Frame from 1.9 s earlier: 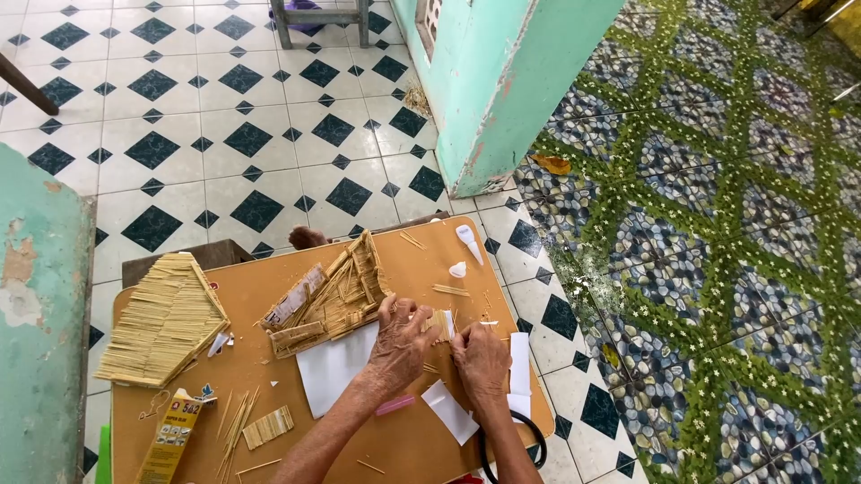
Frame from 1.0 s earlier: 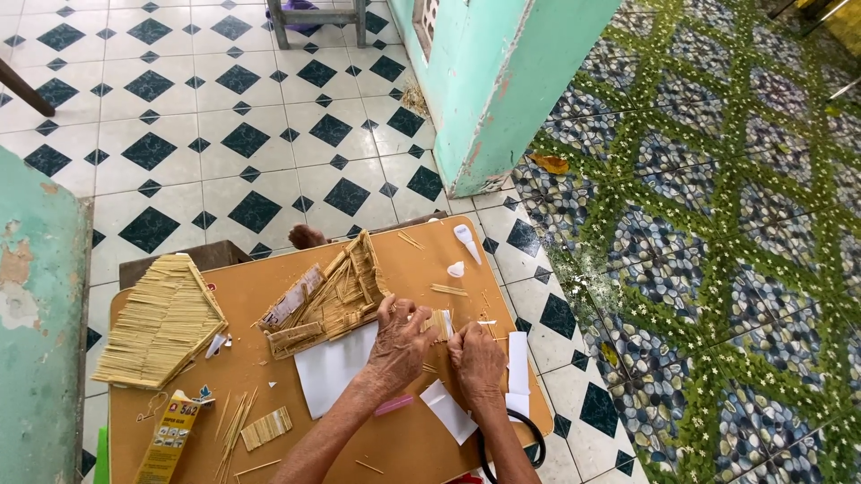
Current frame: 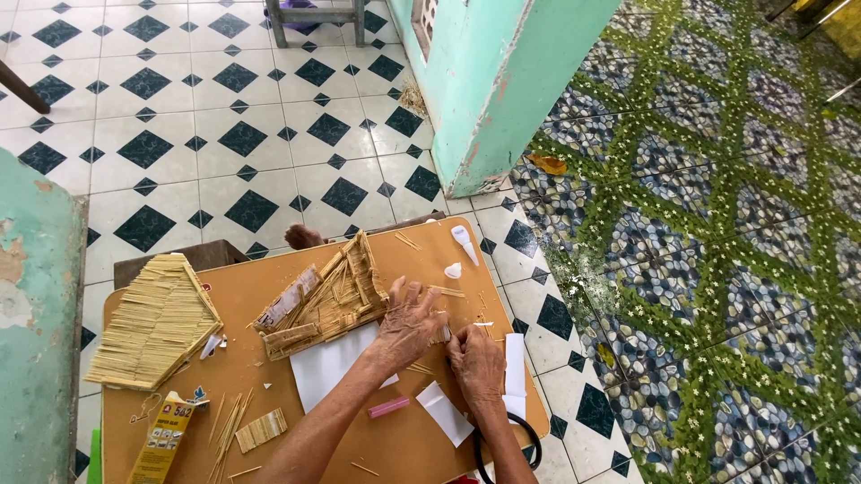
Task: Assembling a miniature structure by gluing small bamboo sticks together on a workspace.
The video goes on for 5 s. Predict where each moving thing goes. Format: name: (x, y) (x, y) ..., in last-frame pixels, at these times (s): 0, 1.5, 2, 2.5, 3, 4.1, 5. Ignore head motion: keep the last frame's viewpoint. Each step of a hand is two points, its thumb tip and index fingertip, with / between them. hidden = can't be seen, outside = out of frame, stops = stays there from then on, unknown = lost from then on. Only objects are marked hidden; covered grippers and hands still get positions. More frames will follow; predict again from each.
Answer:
left hand: (425, 323)/(438, 322) (420, 328)/(438, 318) (424, 324)/(434, 320) (422, 326)/(431, 322) (414, 332)/(428, 328) (405, 341)/(419, 337) (415, 339)/(427, 335)

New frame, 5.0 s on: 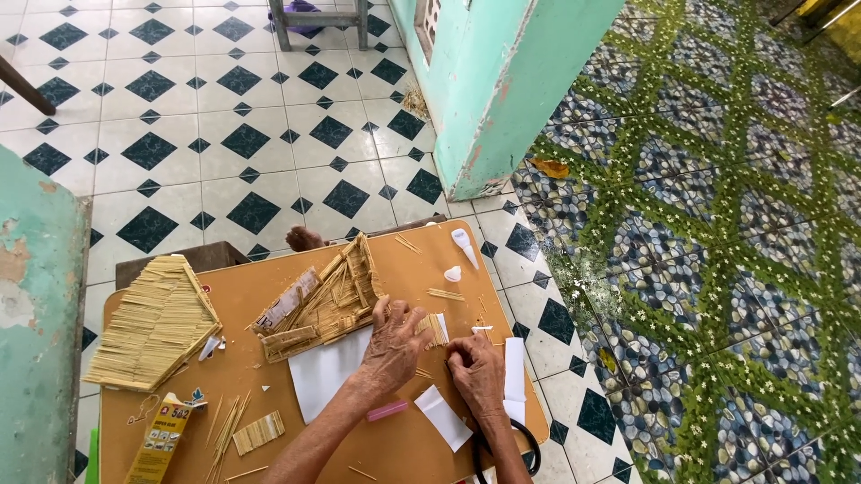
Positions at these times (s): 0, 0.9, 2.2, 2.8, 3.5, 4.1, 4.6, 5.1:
left hand: (413, 342)/(425, 338) (411, 343)/(433, 329) stops

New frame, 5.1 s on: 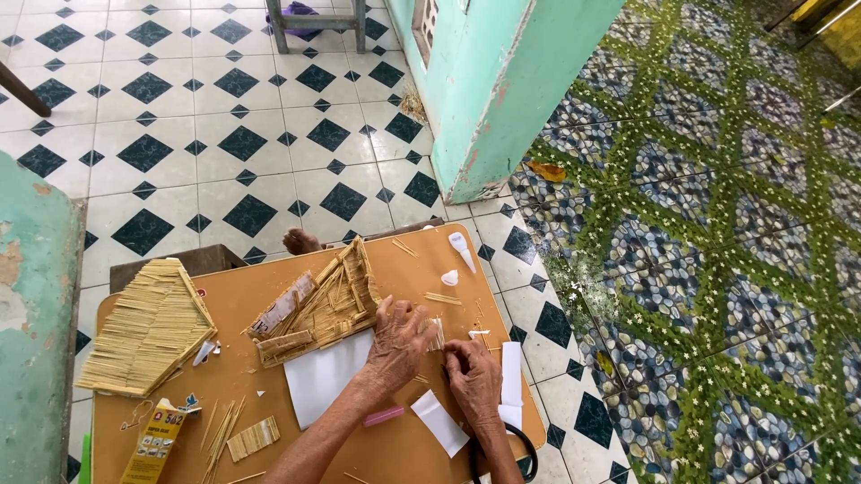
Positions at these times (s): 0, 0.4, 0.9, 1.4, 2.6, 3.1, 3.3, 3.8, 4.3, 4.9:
left hand: (415, 342)/(433, 327) (414, 334)/(425, 327) (415, 331)/(427, 323) (408, 333)/(429, 322) (383, 371)/(404, 355) (427, 389)/(436, 379) (427, 388)/(437, 380) (426, 401)/(436, 390) (419, 399)/(429, 390) (416, 398)/(427, 391)
right hand: (449, 353)/(446, 346) (449, 356)/(446, 353) (448, 354)/(444, 349) (462, 337)/(462, 329) (453, 356)/(457, 325) (471, 358)/(467, 327) (474, 359)/(466, 330) (461, 357)/(461, 353) (455, 355)/(455, 356) (454, 356)/(453, 355)

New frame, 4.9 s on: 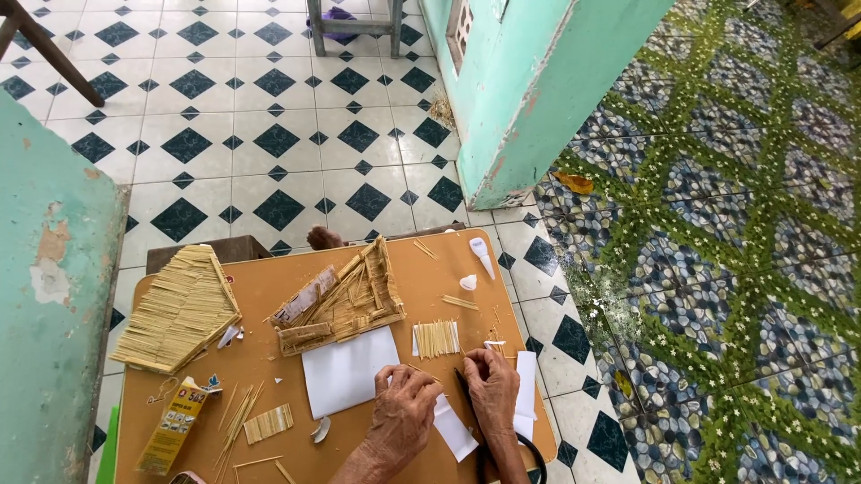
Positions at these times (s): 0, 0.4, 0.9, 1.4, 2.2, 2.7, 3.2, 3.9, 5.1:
short thin bamboo stick: (463, 354) (462, 355) (462, 354) (463, 353) (461, 356) (459, 358) (450, 373) (464, 358) (463, 360)
left hand: (428, 398)/(439, 392) (431, 396)/(440, 392) (431, 396)/(441, 391) (434, 396)/(441, 391) (433, 399)/(440, 391) (436, 384)/(436, 384) (448, 372)/(449, 374) (411, 377)/(422, 373) (416, 373)/(425, 369)
right hand: (468, 360)/(467, 359) (469, 361)/(469, 361) (468, 362)/(467, 362) (471, 362)/(468, 362) (467, 363)/(466, 363) (464, 364)/(464, 361) (450, 380)/(452, 377) (471, 367)/(474, 362) (470, 368)/(475, 367)

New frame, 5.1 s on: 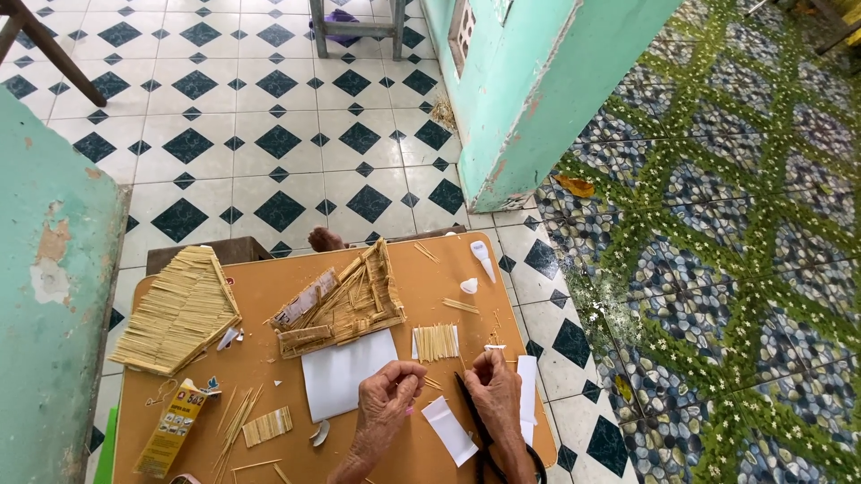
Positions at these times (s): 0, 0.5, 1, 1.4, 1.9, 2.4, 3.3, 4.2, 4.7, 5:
short thin bamboo stick: (463, 364) (464, 364) (464, 364) (464, 364) (459, 345) stops
right hand: (470, 373)/(474, 372) (472, 375)/(477, 372) (471, 375)/(477, 370) (472, 376)/(478, 373) (464, 350)/(470, 351) (462, 351)/(468, 352) (470, 349)/(464, 347) (468, 350)/(464, 344) stops

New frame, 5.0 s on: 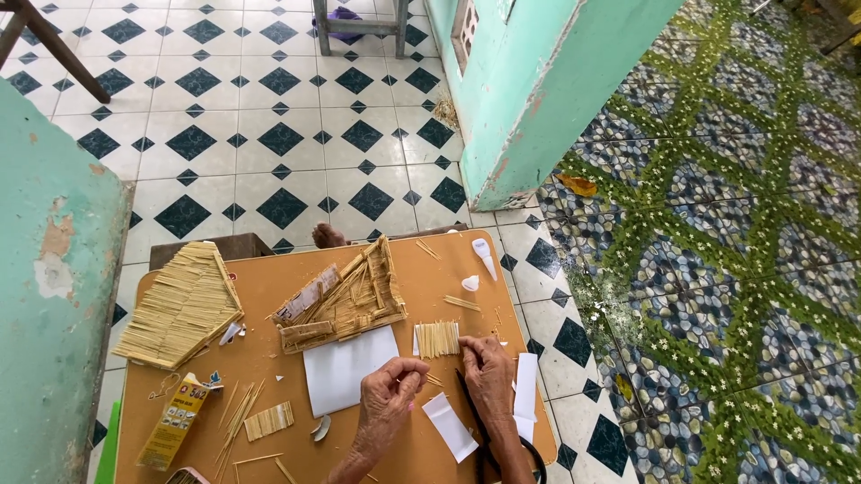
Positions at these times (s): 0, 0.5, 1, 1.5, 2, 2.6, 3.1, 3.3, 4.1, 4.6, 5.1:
left hand: (417, 375)/(428, 370) (418, 374)/(429, 370) (416, 374)/(428, 371) (417, 376)/(428, 371) (414, 376)/(427, 371) (413, 376)/(426, 370) (414, 376)/(427, 370) (413, 376)/(427, 370) (394, 373)/(401, 362) (356, 403)/(363, 394) (374, 413)/(381, 409)
right hand: (465, 347)/(460, 339) (468, 347)/(461, 341) (466, 348)/(458, 340) (464, 347)/(457, 339) (464, 346)/(456, 338) (461, 339)/(456, 325) (455, 340)/(454, 328) (458, 341)/(455, 326) (440, 374)/(439, 364) (428, 374)/(432, 372) (430, 373)/(435, 376)

